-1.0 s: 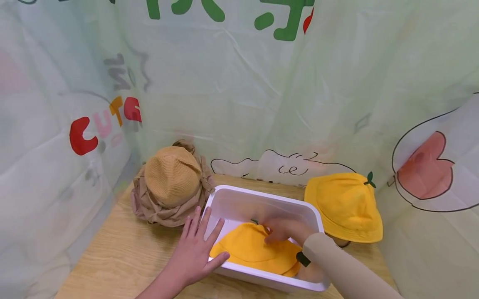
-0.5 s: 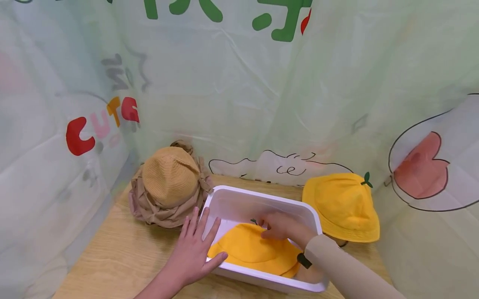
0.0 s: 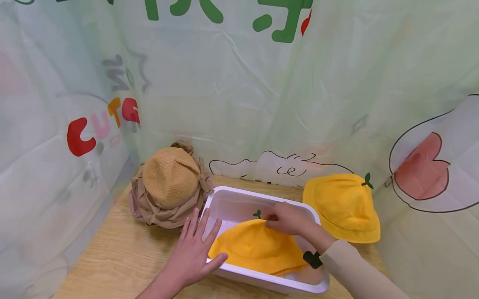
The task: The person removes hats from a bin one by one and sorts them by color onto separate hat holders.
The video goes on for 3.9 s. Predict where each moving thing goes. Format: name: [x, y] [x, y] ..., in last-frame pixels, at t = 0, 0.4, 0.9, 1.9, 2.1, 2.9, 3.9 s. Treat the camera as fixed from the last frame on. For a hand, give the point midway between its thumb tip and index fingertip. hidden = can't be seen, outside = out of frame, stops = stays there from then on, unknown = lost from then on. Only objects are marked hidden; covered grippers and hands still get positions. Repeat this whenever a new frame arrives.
yellow bucket hat with green sprout: [258, 246] [265, 225] [273, 215] [310, 197] [320, 199] [355, 190] [391, 182]
right hand: [276, 224] [287, 213] [302, 204] [344, 184] [357, 182] [402, 172] [445, 165]

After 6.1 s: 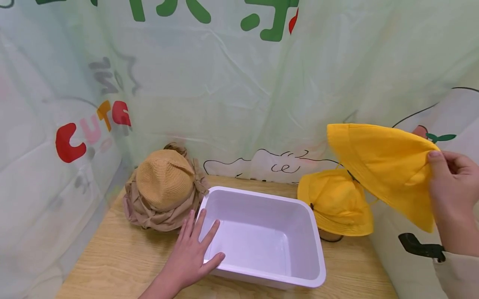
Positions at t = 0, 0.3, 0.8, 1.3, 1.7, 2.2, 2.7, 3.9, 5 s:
yellow bucket hat with green sprout: [386, 168] [372, 175] [351, 186] [366, 167] [346, 180] [341, 184] [340, 187] [338, 188] [334, 192]
left hand: [233, 237] [233, 237] [233, 237] [233, 237] [233, 237] [264, 221] [326, 180] [350, 188] [342, 197]

